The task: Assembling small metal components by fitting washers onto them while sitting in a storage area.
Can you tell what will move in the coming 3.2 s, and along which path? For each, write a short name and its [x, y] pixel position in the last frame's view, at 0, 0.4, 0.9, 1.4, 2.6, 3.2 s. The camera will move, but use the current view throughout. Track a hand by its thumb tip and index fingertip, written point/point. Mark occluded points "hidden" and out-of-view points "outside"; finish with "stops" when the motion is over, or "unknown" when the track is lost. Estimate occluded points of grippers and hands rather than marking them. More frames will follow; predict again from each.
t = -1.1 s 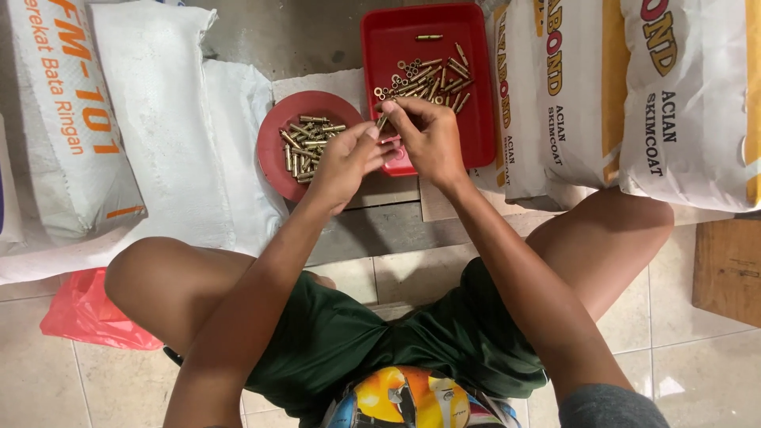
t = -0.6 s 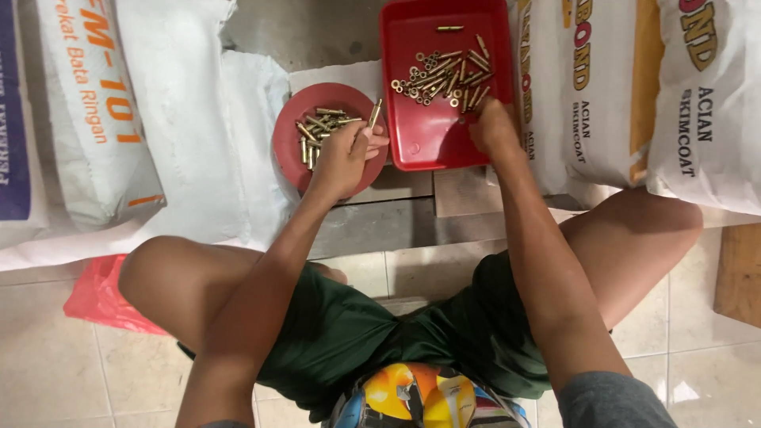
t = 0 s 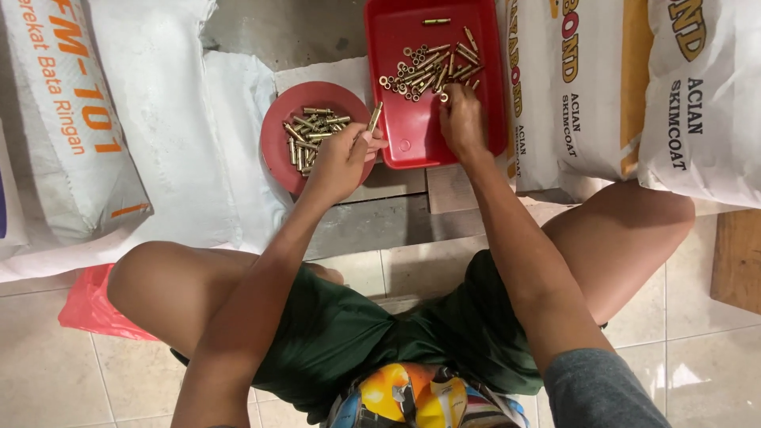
brass anchor bolt: [375, 117] [377, 121] [379, 122] [383, 124] [364, 102] [364, 104]
small brass washer: [444, 97] [444, 89] [437, 101] [423, 93] [367, 94] [366, 98]
left hand: [368, 133]/[382, 130] [371, 136]/[383, 134] [372, 139]/[381, 136] [373, 137]/[380, 131] [358, 117]/[370, 109] [358, 124]/[368, 124]
right hand: [443, 110]/[445, 96] [440, 111]/[441, 97] [437, 112]/[444, 105] [422, 98]/[427, 89] [417, 103]/[412, 93] [422, 103]/[415, 91]

